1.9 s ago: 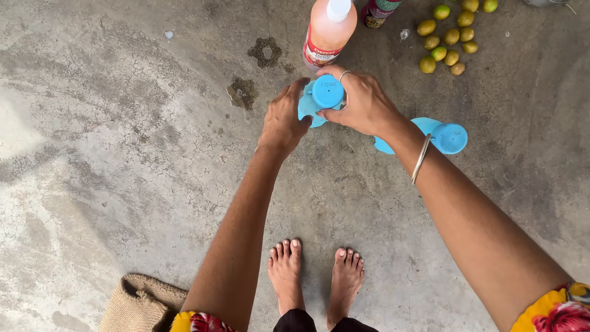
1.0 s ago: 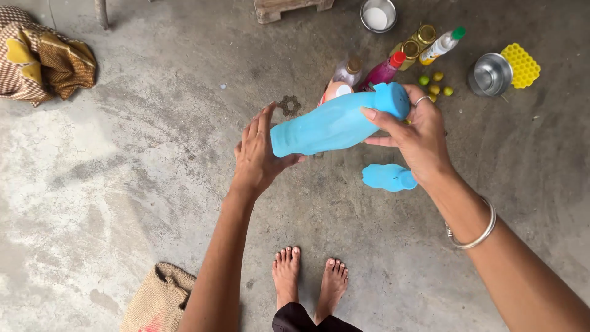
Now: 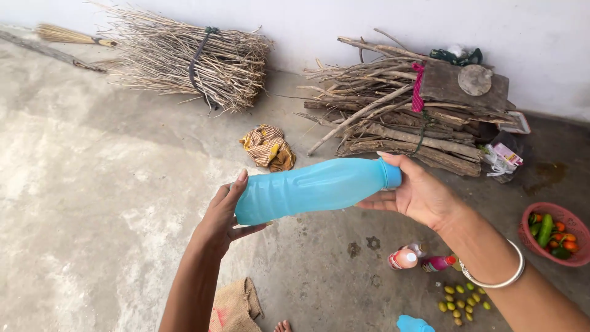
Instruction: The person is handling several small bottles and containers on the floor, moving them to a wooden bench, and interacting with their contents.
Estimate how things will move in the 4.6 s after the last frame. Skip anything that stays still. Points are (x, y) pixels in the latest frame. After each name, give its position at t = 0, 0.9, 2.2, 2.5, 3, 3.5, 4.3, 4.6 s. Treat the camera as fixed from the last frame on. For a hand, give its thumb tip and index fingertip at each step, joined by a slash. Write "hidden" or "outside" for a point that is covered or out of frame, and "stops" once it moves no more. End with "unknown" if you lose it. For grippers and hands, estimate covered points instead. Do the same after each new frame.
translucent light blue plastic bottle: (316, 188) (110, 116) outside outside outside outside outside outside
left hand: (241, 173)/(250, 187) outside/(47, 143) outside outside outside outside outside outside
right hand: (387, 155)/(366, 166) (161, 64)/(165, 78) outside outside outside outside outside outside

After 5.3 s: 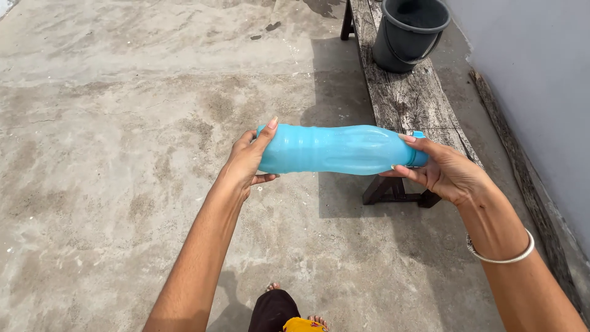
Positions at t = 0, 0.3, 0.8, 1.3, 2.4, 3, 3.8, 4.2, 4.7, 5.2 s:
translucent light blue plastic bottle: (339, 149) (315, 69) outside outside outside outside outside outside stops
left hand: (273, 121)/(264, 135) (263, 36)/(262, 60) outside outside outside outside outside outside outside outside
right hand: (407, 139)/(394, 142) (370, 60)/(362, 68) outside outside outside outside outside outside outside outside

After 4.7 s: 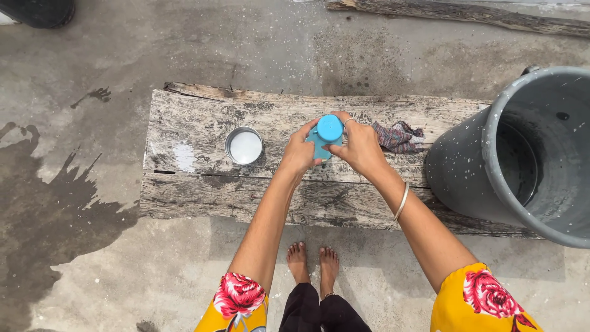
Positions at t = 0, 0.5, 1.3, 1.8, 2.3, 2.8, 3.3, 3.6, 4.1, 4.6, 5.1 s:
left hand: (310, 146)/(319, 119) (311, 144)/(318, 113) (395, 51)/(400, 1) outside unknown
right hand: (324, 148)/(333, 116) (323, 143)/(334, 111) (495, 128)/(534, 61) outside unknown

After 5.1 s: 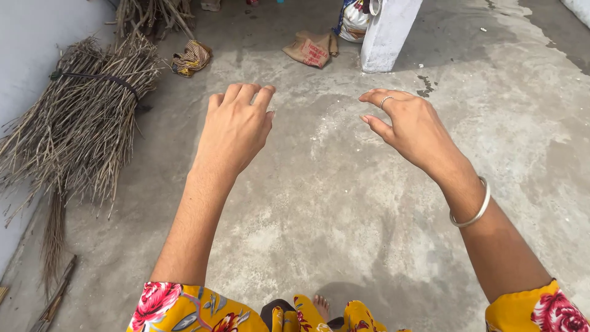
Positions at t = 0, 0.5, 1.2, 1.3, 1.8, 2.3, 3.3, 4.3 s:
left hand: (270, 116)/(268, 89) (266, 6)/outside outside outside outside outside outside outside
right hand: (363, 119)/(365, 101) (332, 8)/outside outside outside outside outside outside outside

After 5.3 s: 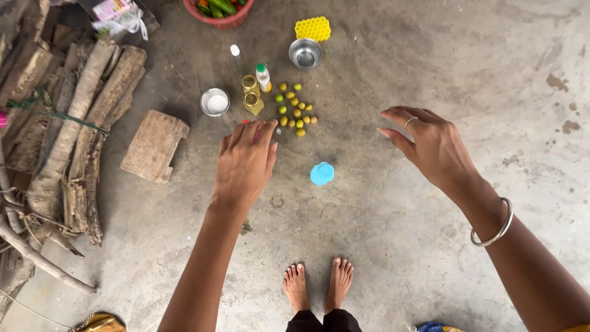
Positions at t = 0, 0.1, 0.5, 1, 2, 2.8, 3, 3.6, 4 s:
bright blue plastic bottle: (322, 173) (322, 173) (322, 173) (317, 173) (155, 134) hidden hidden hidden hidden
left hand: (274, 146)/(271, 123) (277, 156)/(277, 135) (285, 180)/(284, 162) (281, 182)/(279, 164) (35, 146)/(74, 151) unknown
right hand: (384, 134)/(386, 115) (367, 144)/(369, 129) (329, 167)/(335, 156) (322, 184)/(321, 163) (230, 91)/(232, 74) unknown

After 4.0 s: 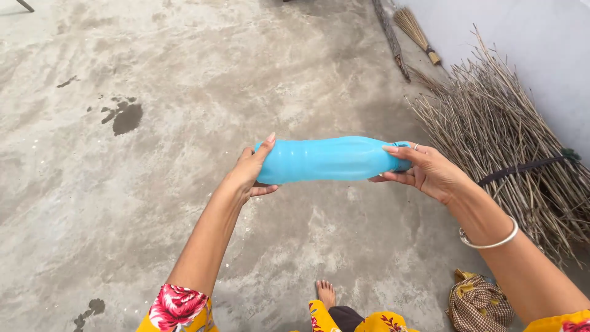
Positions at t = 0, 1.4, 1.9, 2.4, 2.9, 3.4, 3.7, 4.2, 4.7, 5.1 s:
bright blue plastic bottle: (331, 160) outside outside outside outside outside outside outside outside outside
left hand: (273, 135)/(262, 153) outside outside outside outside outside outside outside outside outside
right hand: (391, 148)/(382, 152) outside outside outside outside outside outside outside outside outside

